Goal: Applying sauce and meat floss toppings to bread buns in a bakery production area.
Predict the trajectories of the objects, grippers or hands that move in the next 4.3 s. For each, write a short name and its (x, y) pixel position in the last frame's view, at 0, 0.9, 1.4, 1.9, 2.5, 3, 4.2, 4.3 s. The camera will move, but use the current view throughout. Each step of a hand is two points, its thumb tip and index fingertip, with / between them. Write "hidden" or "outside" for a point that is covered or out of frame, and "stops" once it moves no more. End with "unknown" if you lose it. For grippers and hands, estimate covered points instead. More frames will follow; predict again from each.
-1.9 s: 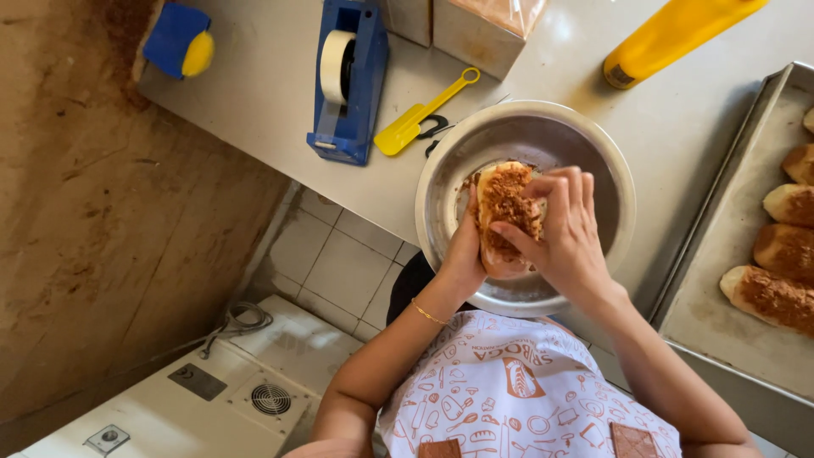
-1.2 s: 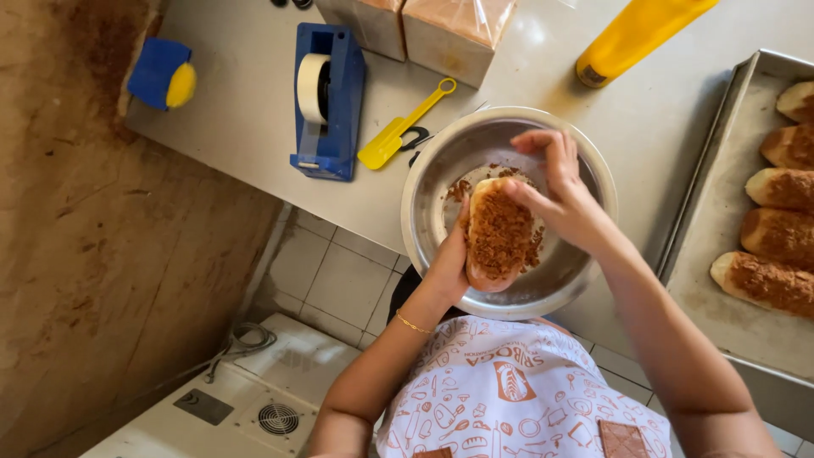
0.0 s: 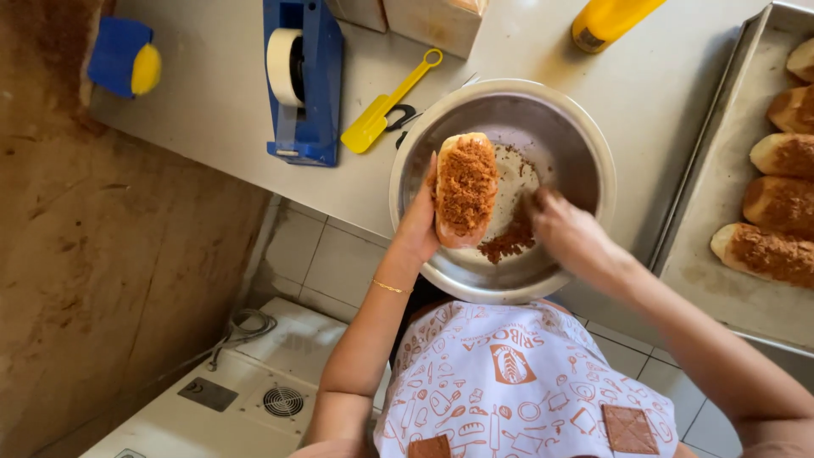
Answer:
oblong bread bun topped with meat floss: (466, 190) (468, 187) (478, 186) (481, 185) (481, 192) (482, 192) (481, 209) (477, 204)
left hand: (432, 156)/(469, 162) (432, 155)/(472, 159) (436, 163)/(480, 160) (435, 164)/(476, 161) (431, 166)/(474, 160) (434, 160)/(480, 164) (436, 170)/(483, 172) (431, 170)/(478, 170)
right hand: (548, 228)/(534, 207) (513, 266)/(506, 260) (507, 225)/(480, 209) (500, 228)/(488, 224) (501, 216)/(496, 210) (470, 231)/(497, 192) (513, 180)/(467, 174) (512, 190)/(477, 182)

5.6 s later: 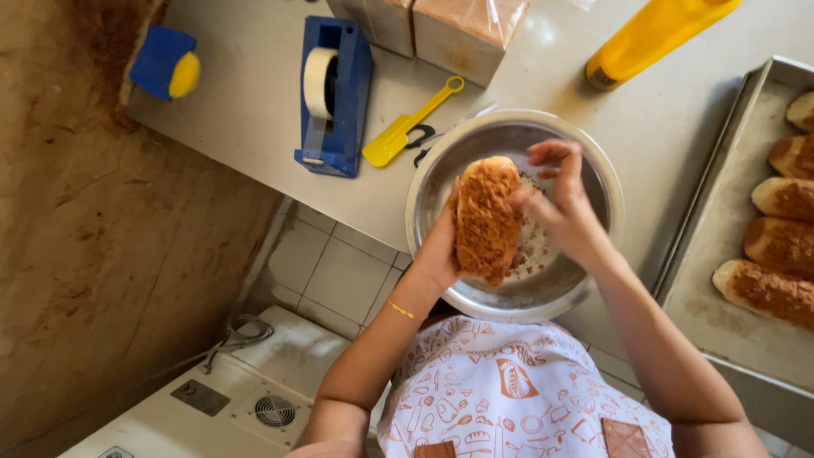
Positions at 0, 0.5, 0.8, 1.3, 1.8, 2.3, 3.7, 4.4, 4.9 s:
oblong bread bun topped with meat floss: (488, 218) (477, 199) (477, 197) (475, 196) (478, 200) (480, 199) (489, 218) (496, 226) (500, 234)
left hand: (452, 180)/(495, 189) (442, 170)/(478, 177) (445, 166)/(481, 172) (442, 168)/(479, 174) (449, 170)/(490, 179) (446, 170)/(491, 182) (454, 179)/(497, 188) (464, 188)/(490, 192) (471, 195)/(504, 203)
right hand: (518, 188)/(540, 151) (534, 263)/(515, 252) (522, 280)/(496, 260) (507, 296)/(503, 296) (510, 228)/(507, 217) (514, 234)/(504, 222) (498, 202)/(536, 154) (477, 197)/(500, 139) (502, 183)/(503, 134)

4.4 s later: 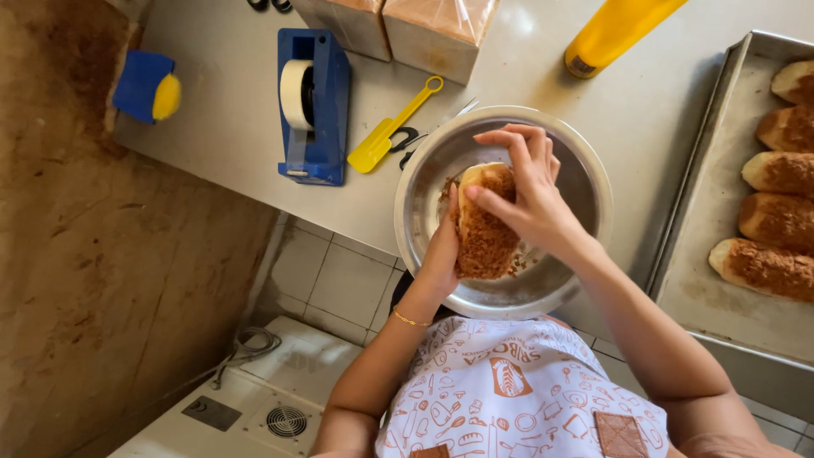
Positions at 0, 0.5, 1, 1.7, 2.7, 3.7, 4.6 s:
oblong bread bun topped with meat floss: (486, 221) (491, 229) (485, 228) (466, 207) (462, 196) (481, 227) (486, 230)
left hand: (451, 186)/(479, 187) (459, 192)/(493, 197) (456, 184)/(494, 194) (437, 168)/(477, 181) (432, 165)/(473, 176) (447, 192)/(487, 198) (453, 189)/(494, 201)
right hand: (462, 195)/(481, 135) (486, 179)/(485, 128) (460, 199)/(457, 140) (525, 179)/(510, 169) (506, 286)/(495, 280) (516, 194)/(509, 181) (494, 176)/(496, 137)

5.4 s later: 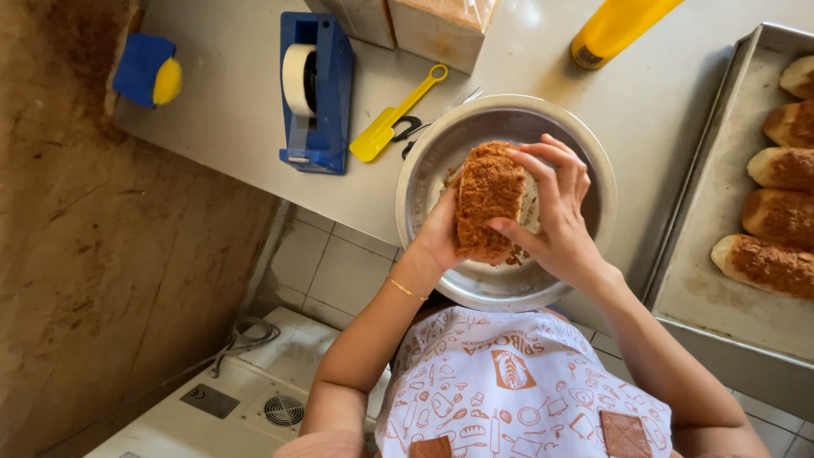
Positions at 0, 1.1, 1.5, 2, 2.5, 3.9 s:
oblong bread bun topped with meat floss: (490, 204) (473, 192) (485, 197) (502, 199) (506, 190) (513, 206)
left hand: (455, 163)/(498, 180) (441, 165)/(484, 176) (450, 163)/(499, 177) (448, 168)/(499, 167) (453, 175)/(490, 167) (485, 194)/(466, 176)
right hand: (481, 226)/(505, 150) (529, 242)/(525, 233) (510, 224)/(512, 201) (552, 220)/(596, 169) (504, 253)/(596, 199) (531, 256)/(595, 200)

